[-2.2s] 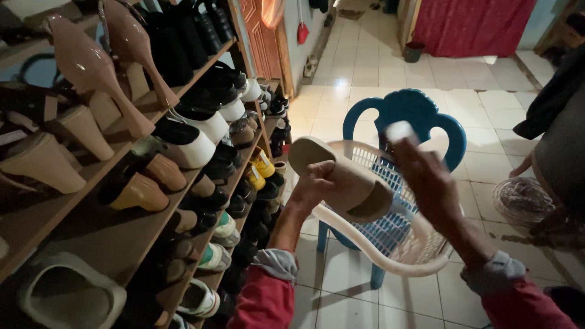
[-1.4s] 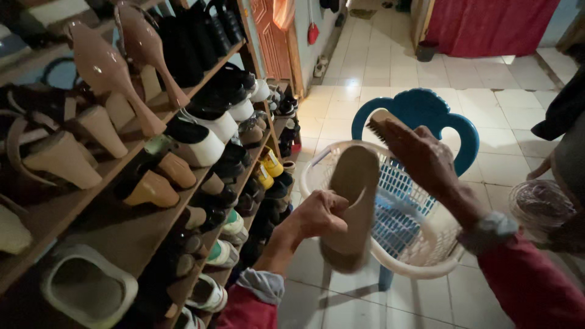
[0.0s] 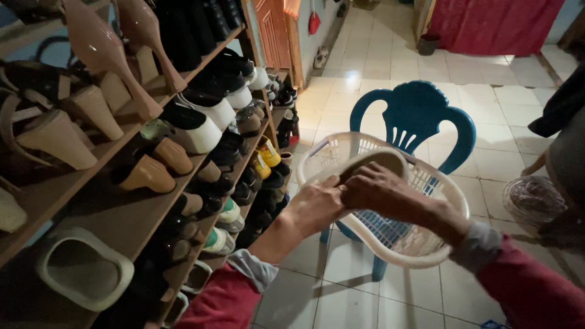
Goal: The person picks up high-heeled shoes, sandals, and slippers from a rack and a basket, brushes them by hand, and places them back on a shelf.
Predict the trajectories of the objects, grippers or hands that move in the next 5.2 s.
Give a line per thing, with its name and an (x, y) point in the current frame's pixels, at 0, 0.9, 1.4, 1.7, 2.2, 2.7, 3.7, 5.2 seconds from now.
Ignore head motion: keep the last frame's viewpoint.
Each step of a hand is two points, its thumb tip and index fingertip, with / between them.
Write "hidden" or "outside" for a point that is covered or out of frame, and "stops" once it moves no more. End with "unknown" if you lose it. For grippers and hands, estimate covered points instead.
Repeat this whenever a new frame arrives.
beige slide slipper: (370, 170) (333, 163) (316, 152) (313, 161) (339, 144) (330, 136) (154, 203) (79, 241)
wooden shoe brush: hidden (399, 104) (395, 144) (347, 142) (347, 159) (349, 197) (251, 153) (219, 174)
tan pointed block-heel shoe: (143, 174) (143, 174) (143, 174) (143, 174) (143, 174) (143, 174) (143, 174) (177, 179)
left hand: (341, 207)/(343, 204) (333, 205)/(332, 201) (338, 169)/(331, 162) (348, 169)/(348, 164) (310, 146)/(321, 149) (306, 135)/(311, 136) (129, 213)/(134, 209) (143, 176)/(137, 184)
right hand: (364, 205)/(344, 195) (405, 116)/(388, 99) (406, 150)/(404, 134) (354, 154)/(345, 137) (361, 178)/(349, 163) (359, 207)/(345, 200) (256, 170)/(255, 142) (221, 185)/(226, 180)

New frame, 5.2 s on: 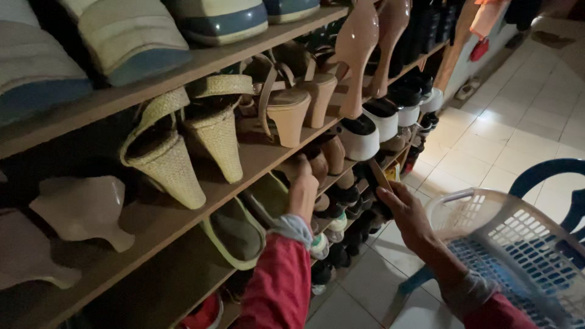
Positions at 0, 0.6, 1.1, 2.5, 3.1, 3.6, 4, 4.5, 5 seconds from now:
wooden shoe brush: (380, 179) (543, 195) outside outside outside outside outside outside outside
tan pointed block-heel shoe: (311, 162) (448, 196) outside outside outside outside outside outside (580, 48)
left hand: (296, 149)/(284, 153) (443, 208)/(424, 182) outside outside outside outside outside outside outside/(578, 43)
right hand: (383, 192)/(382, 187) (547, 215)/(564, 188) outside outside outside outside outside outside outside

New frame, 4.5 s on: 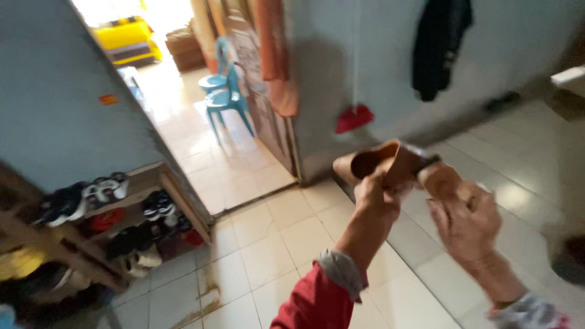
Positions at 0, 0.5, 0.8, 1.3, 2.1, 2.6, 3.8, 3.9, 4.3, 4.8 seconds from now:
wooden shoe brush: (439, 180) (298, 159) (258, 158) (197, 142) (229, 99) (219, 103) (193, 83) (188, 78) (155, 75) (128, 75)
tan pointed block-heel shoe: (379, 165) (252, 185) (191, 193) (153, 184) (218, 128) (217, 110) (197, 84) (189, 84) (157, 88) (124, 83)
left hand: (379, 171)/(384, 173) (253, 190)/(253, 178) (192, 201)/(190, 190) (153, 192)/(155, 186) (210, 130)/(211, 137) (209, 106)/(212, 117) (188, 82)/(188, 86) (180, 80)/(183, 85) (147, 85)/(150, 91) (116, 79)/(122, 89)
right hand: (429, 201)/(442, 186) (299, 182)/(303, 158) (258, 172)/(253, 146) (206, 149)/(198, 132) (243, 106)/(235, 98) (216, 104)/(220, 104) (201, 84)/(194, 85) (196, 78)/(188, 79) (163, 77)/(154, 75) (132, 77)/(130, 75)

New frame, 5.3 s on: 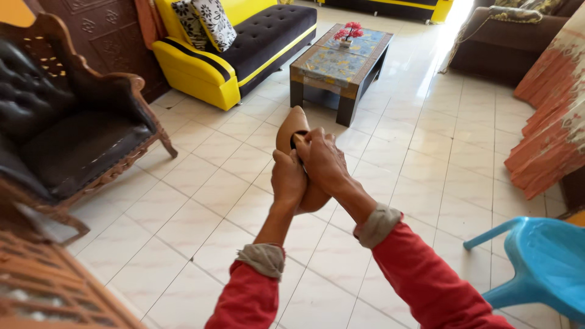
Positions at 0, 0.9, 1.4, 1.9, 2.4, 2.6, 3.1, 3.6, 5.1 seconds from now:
wooden shoe brush: (301, 143) (277, 15) (314, 5) outside (288, 3) (252, 15) (306, 65) (336, 140) hidden
tan pointed block-heel shoe: (298, 157) (273, 65) (265, 24) (285, 21) (278, 22) (275, 24) (311, 47) (394, 118) hidden
left hand: (295, 150)/(288, 158) (273, 62)/(263, 46) (260, 23)/(261, 19) (278, 21)/(285, 23) (271, 19)/(277, 24) (269, 24)/(275, 30) (306, 37)/(315, 43) (391, 109)/(404, 119) unknown
right hand: (296, 144)/(308, 138) (275, 29)/(269, 18) (312, 12)/outside (317, 2)/outside (291, 13)/outside (255, 29)/(257, 10) (304, 79)/(301, 62) (332, 152)/(327, 127) unknown

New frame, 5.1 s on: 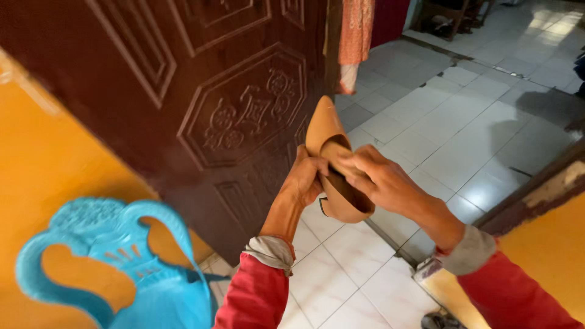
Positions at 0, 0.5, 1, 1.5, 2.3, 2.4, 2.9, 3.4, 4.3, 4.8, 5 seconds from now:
wooden shoe brush: (340, 158) (414, 166) outside hidden hidden hidden hidden hidden hidden hidden hidden
tan pointed block-heel shoe: (335, 161) (400, 154) outside hidden hidden hidden hidden hidden hidden hidden hidden
left hand: (326, 168)/(320, 145) (386, 156)/(391, 131) outside unknown
right hand: (351, 177)/(344, 156) (427, 183)/(422, 162) outside unknown

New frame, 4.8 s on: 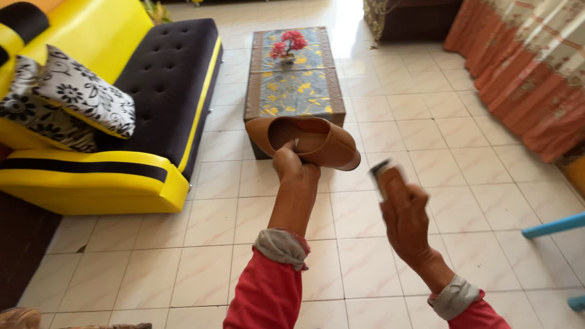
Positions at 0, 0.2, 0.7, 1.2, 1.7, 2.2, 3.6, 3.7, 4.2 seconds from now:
wooden shoe brush: (388, 182) (405, 170) (386, 225) (374, 239) (360, 257) (238, 167) (129, 60) (127, 80) (158, 69)
tan pointed block-heel shoe: (303, 142) (336, 139) (288, 195) (167, 251) (139, 219) (181, 157) (133, 91) (132, 88) (158, 82)
left hand: (293, 139)/(295, 133) (328, 138)/(329, 133) (277, 195)/(277, 187) (142, 266)/(157, 237) (109, 226)/(116, 209) (169, 154)/(165, 144) (121, 81)/(107, 75) (111, 70)/(106, 72) (135, 63)/(139, 66)
right hand: (381, 200)/(386, 180) (399, 194)/(422, 165) (400, 233)/(394, 199) (506, 253)/(484, 214) (360, 252)/(350, 217) (250, 170)/(242, 147) (145, 74)/(138, 50) (141, 91)/(131, 74) (156, 78)/(167, 67)

